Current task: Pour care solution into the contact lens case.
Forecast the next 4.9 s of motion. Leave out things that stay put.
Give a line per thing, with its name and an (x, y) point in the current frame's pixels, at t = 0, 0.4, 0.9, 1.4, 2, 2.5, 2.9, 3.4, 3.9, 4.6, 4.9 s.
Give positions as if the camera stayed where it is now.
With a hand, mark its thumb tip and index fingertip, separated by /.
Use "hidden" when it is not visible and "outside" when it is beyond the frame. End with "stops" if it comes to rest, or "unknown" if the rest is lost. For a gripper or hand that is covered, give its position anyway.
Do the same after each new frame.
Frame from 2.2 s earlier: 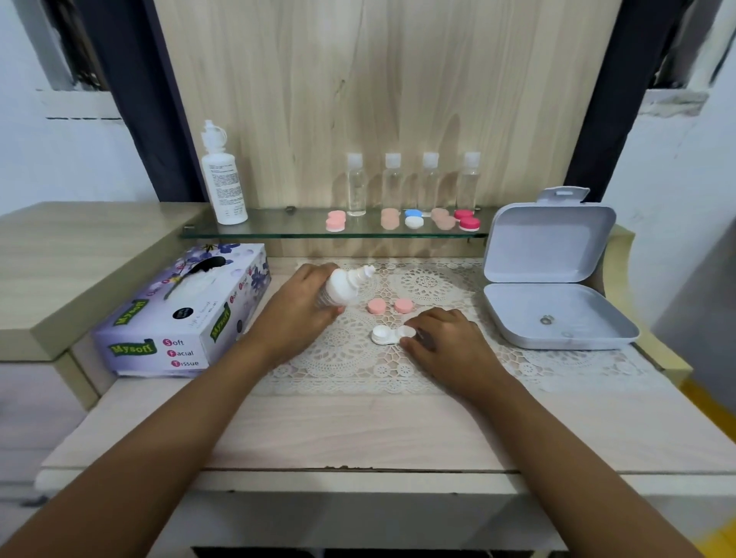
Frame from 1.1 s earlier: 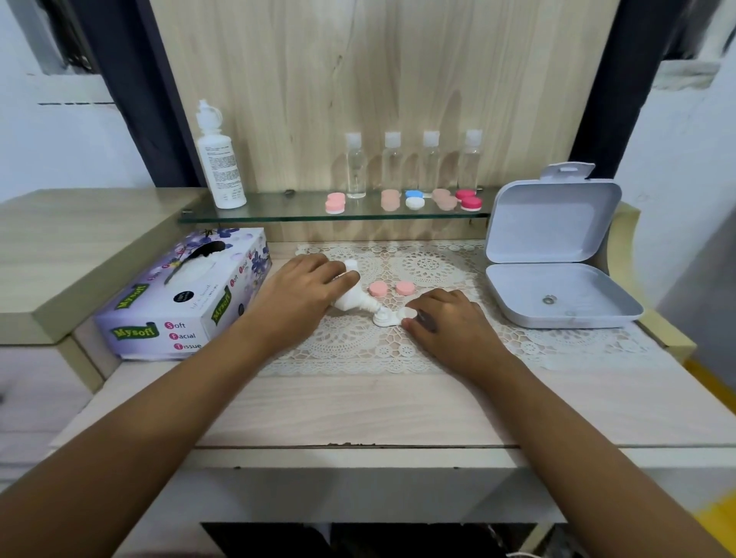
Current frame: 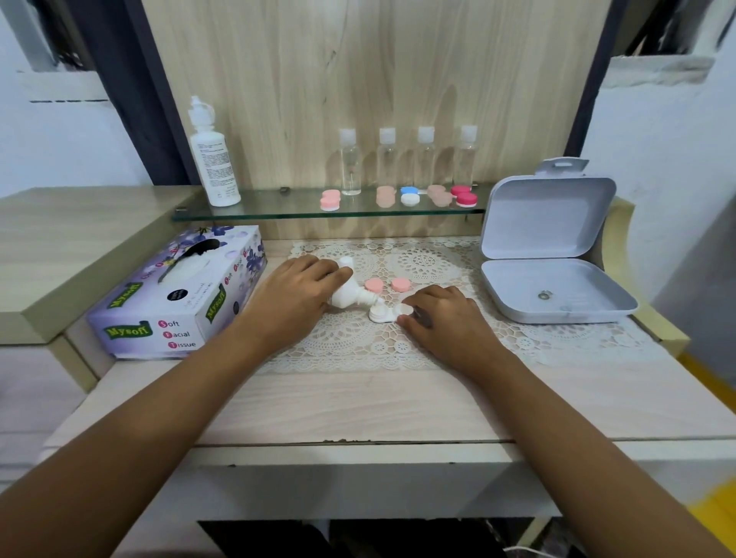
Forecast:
small white solution bottle: (343, 293) (363, 289) (365, 289) (365, 289) (365, 290) (343, 265) (315, 257) stops
pink lens case cap: (374, 284) (374, 284) (374, 284) (374, 284) (374, 284) (374, 284) (374, 284) (374, 284) (376, 285) (379, 308) (381, 309)
left hand: (327, 307)/(340, 272) (345, 295)/(362, 266) (346, 292)/(368, 268) (347, 291)/(367, 269) (345, 291)/(367, 269) (352, 280)/(341, 241) (339, 260)/(308, 242) (357, 250)/(334, 222) (380, 291)/(378, 267) (386, 313)/(390, 299) (385, 317)/(396, 297)

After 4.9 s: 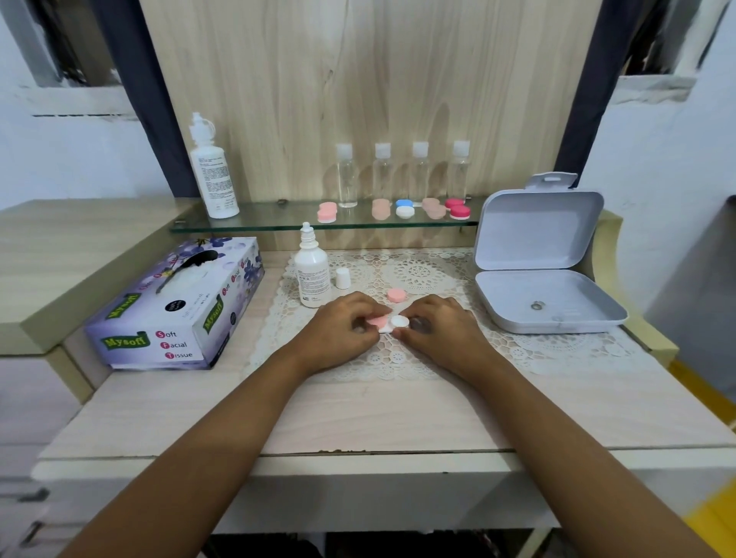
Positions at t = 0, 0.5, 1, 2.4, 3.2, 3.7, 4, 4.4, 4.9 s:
pink lens case cap: (396, 295) (396, 295) (396, 295) (393, 295) (396, 318) stops
left hand: (380, 327)/(391, 307) (383, 322)/(384, 293) (379, 325)/(381, 313) stops
right hand: (390, 326)/(393, 316) (390, 326)/(393, 316) (391, 326)/(392, 316) (389, 295)/(390, 282) (395, 323)/(391, 308) (400, 321)/(393, 309) (394, 321)/(396, 296) (393, 322)/(391, 294) (397, 321)/(391, 303)

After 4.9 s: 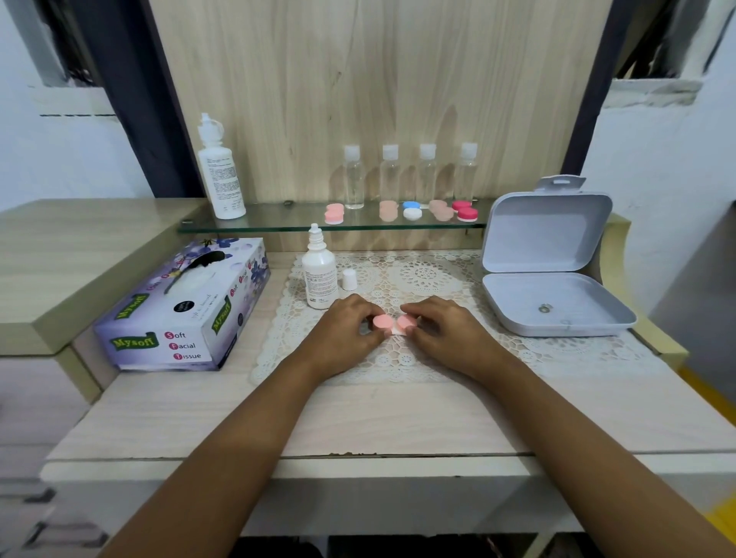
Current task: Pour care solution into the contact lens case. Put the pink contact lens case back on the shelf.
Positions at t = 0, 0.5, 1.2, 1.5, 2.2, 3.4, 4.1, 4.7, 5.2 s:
white base of the pink lens case: (394, 328) (394, 328) (379, 273) (376, 204) hidden (362, 219) stops
pink lens case cap: (383, 321) (383, 321) (370, 273) (372, 203) hidden (362, 215) stops
pink lens case cap: (406, 322) (406, 321) (382, 261) (376, 193) hidden (362, 207) stops
clear base of the beige lens case: (389, 216) (389, 216) (389, 216) (389, 216) (389, 216) (388, 260) (389, 330) stops
beige lens case cap: (389, 214) (389, 214) (389, 214) (389, 214) (389, 214) (379, 260) (379, 326) stops
beige lens case cap: (389, 205) (389, 205) (389, 205) (389, 205) (389, 205) (395, 252) (401, 325) stops
left hand: (390, 327)/(388, 314) (390, 327)/(389, 314) (379, 272)/(368, 272) (372, 203)/(361, 206) (377, 207)/(362, 198) (381, 263)/(381, 245) (378, 336)/(391, 315) (387, 331)/(386, 315) (382, 329)/(389, 303)
right hand: (405, 323)/(398, 305) (401, 324)/(401, 316) (404, 326)/(424, 335) (405, 327)/(422, 337) (405, 326)/(425, 336) (405, 324)/(425, 336) (395, 325)/(392, 309) stops

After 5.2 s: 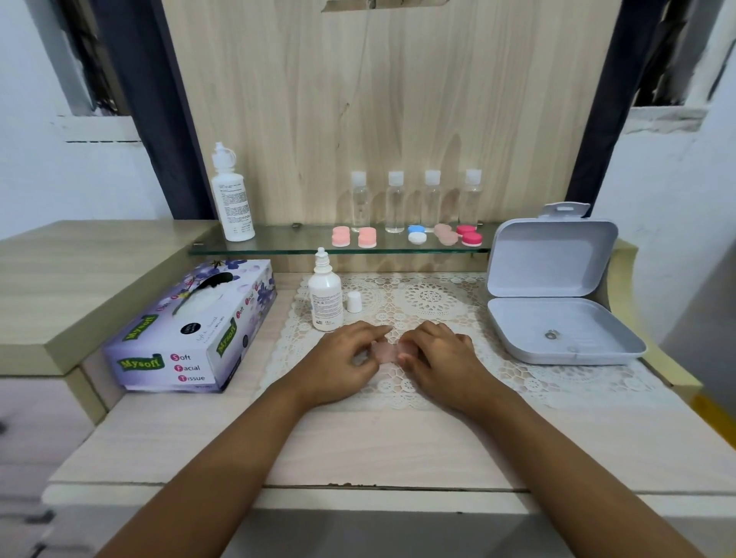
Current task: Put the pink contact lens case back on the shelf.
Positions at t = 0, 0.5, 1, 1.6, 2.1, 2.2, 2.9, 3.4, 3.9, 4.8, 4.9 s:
beige lens case cap: (383, 351) (382, 350) (383, 350) (379, 332) stops
left hand: (385, 354)/(393, 327) (389, 355)/(391, 334) (391, 354)/(392, 332) (386, 333)/(389, 321) (377, 324)/(383, 302) (370, 323)/(381, 300) (389, 360)/(385, 345) stops

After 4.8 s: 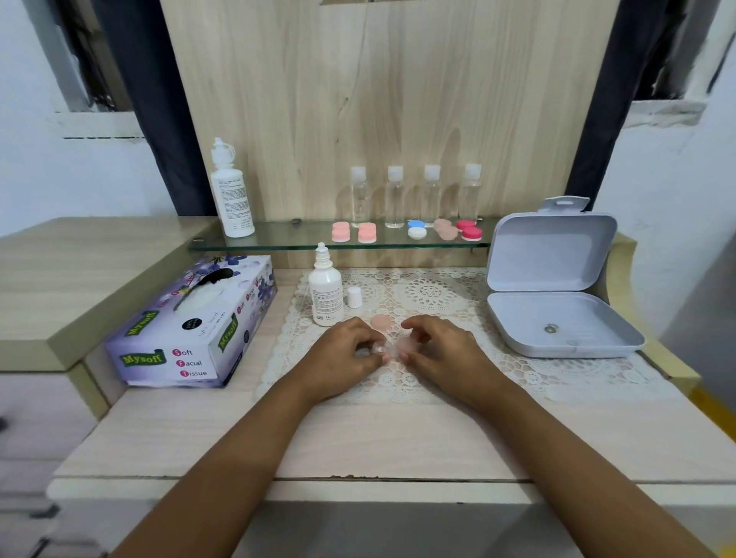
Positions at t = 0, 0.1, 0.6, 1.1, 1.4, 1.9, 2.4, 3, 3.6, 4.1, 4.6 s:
clear base of the beige lens case: (390, 350) (391, 350) (390, 349) (390, 349) (389, 350) (392, 347) (393, 347) (410, 324) (547, 305) (530, 305) (482, 294)
beige lens case cap: (406, 344) (406, 344) (407, 344) (406, 344) (405, 344) (417, 324) (409, 333) (412, 329) stops
left hand: (389, 353)/(388, 339) (389, 353)/(388, 337) (389, 352)/(388, 336) (390, 352)/(390, 339) (389, 351)/(388, 336) (388, 349)/(387, 337) (390, 352)/(389, 333) (392, 348)/(376, 318) stops
right hand: (397, 349)/(397, 322) (404, 353)/(396, 323) (395, 352)/(396, 323) (397, 347)/(397, 317) (397, 349)/(391, 319) (416, 321)/(421, 320) (401, 333)/(404, 320) (415, 325)/(417, 315) (541, 310)/(545, 287) (583, 342)/(547, 321) (480, 307)/(483, 282)

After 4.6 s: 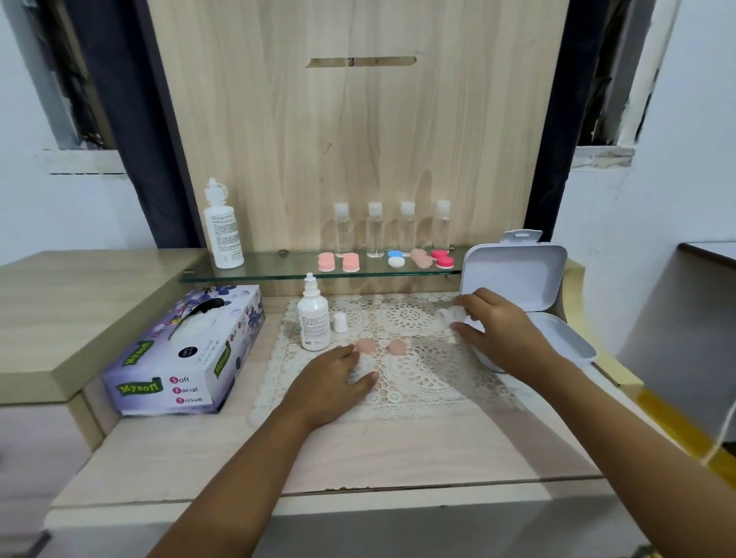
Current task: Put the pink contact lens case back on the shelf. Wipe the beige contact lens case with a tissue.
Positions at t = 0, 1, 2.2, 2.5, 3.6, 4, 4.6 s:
clear base of the beige lens case: (455, 316) (382, 366) (385, 367) stops
white facial tissue: hidden hidden (213, 314) (213, 315) (211, 269) (273, 309) (361, 382)
left hand: (377, 368)/(362, 343) (343, 291)/(342, 307) (206, 320)/(206, 320) (202, 321)/(208, 327) (191, 227)/(199, 234) (276, 252)/(286, 255) (369, 347)/(382, 346)
right hand: (455, 328)/(456, 305) (393, 369)/(395, 362) stops

